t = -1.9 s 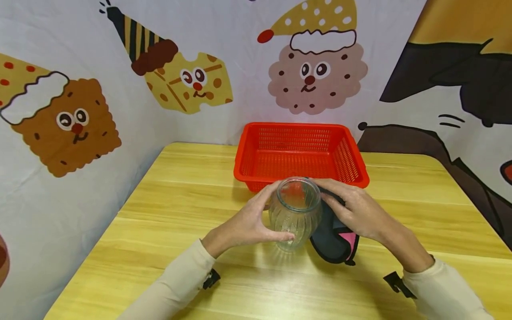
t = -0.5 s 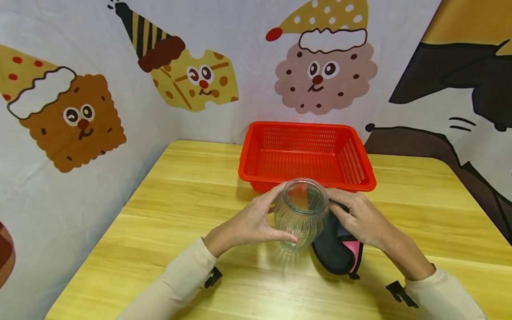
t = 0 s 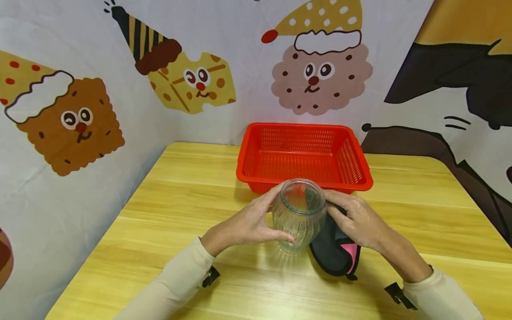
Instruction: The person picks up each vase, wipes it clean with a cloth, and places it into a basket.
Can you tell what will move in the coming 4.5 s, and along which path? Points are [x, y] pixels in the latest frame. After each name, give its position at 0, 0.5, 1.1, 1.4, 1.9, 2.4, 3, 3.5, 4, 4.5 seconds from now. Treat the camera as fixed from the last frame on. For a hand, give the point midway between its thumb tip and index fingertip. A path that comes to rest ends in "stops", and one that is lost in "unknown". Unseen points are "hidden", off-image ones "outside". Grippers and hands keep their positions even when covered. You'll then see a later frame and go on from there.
dark gray and pink cloth: [334, 241] [334, 246] [331, 246] [332, 248] [334, 251] [335, 252] [336, 253] [337, 253] [337, 254] [339, 258]
right hand: [321, 200] [327, 204] [327, 215] [326, 211] [329, 208] [329, 210] [329, 211] [330, 213] [329, 214] [329, 219]

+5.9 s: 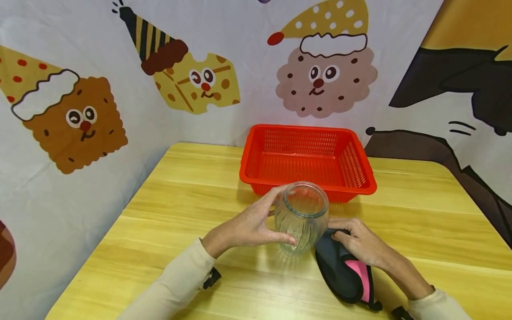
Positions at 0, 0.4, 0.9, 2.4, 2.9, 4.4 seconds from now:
dark gray and pink cloth: [343, 266] [343, 268] [342, 269] [343, 273] [349, 267] [341, 239]
right hand: [326, 230] [322, 232] [321, 235] [324, 237] [323, 226] [330, 199]

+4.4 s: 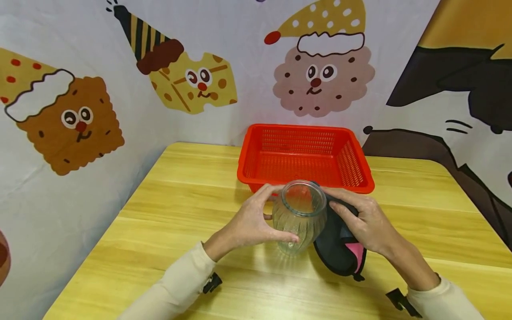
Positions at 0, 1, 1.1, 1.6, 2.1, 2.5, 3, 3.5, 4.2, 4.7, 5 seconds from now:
clear ribbed glass vase: [299, 217] [299, 217] [299, 217] [300, 218] [303, 219] [304, 220] [306, 221] stops
dark gray and pink cloth: [338, 238] [339, 246] [338, 248] [339, 252] [344, 256] [345, 257] [347, 260] [348, 262] [350, 266] [353, 273] [353, 274]
right hand: [327, 198] [326, 203] [327, 204] [326, 210] [328, 213] [329, 214] [330, 216] [333, 219] [329, 225] [331, 239] [330, 241]

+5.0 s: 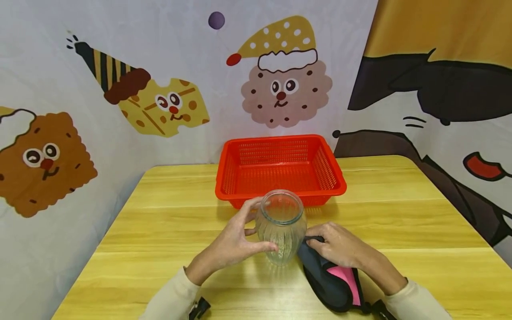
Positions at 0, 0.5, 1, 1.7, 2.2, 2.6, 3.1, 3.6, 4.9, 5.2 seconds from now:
dark gray and pink cloth: [330, 275] [330, 277] [330, 279] [337, 258] [328, 237] [326, 241] [324, 243] [325, 249] [330, 259] [330, 261]
right hand: [306, 245] [307, 248] [305, 251] [315, 218] [313, 200] [307, 202] [304, 201] [305, 207] [302, 218] [301, 223]

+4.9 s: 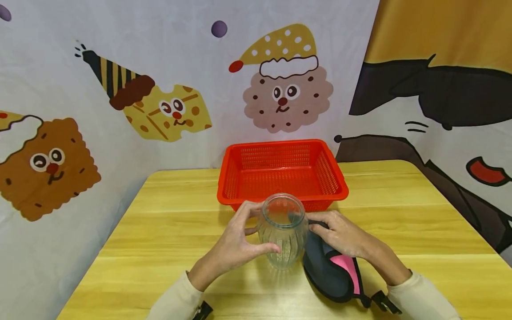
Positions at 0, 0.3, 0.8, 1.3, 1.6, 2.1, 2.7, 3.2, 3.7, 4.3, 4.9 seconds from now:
dark gray and pink cloth: [330, 264] [330, 266] [331, 267] [331, 270] [330, 270] [330, 272] [329, 274] [330, 274] [329, 276] [330, 278] [328, 241]
right hand: [303, 222] [302, 227] [303, 231] [303, 235] [303, 237] [303, 241] [303, 244] [302, 244] [302, 248] [302, 244] [309, 200]

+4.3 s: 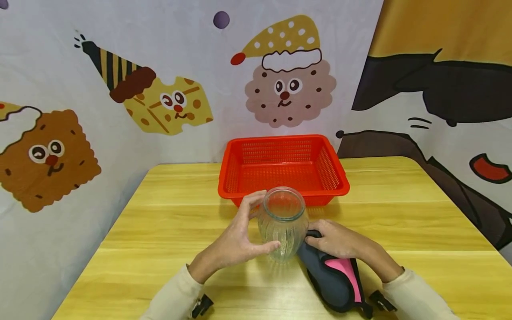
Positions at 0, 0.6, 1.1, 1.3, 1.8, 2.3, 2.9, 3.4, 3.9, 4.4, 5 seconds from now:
dark gray and pink cloth: [330, 273] [329, 237] [324, 238] [324, 238] [325, 240] [325, 242] [325, 244] [324, 247] [325, 250] [325, 252] [326, 255]
right hand: [302, 239] [311, 196] [303, 197] [302, 197] [303, 198] [303, 200] [303, 201] [303, 204] [302, 210] [302, 212] [301, 215]

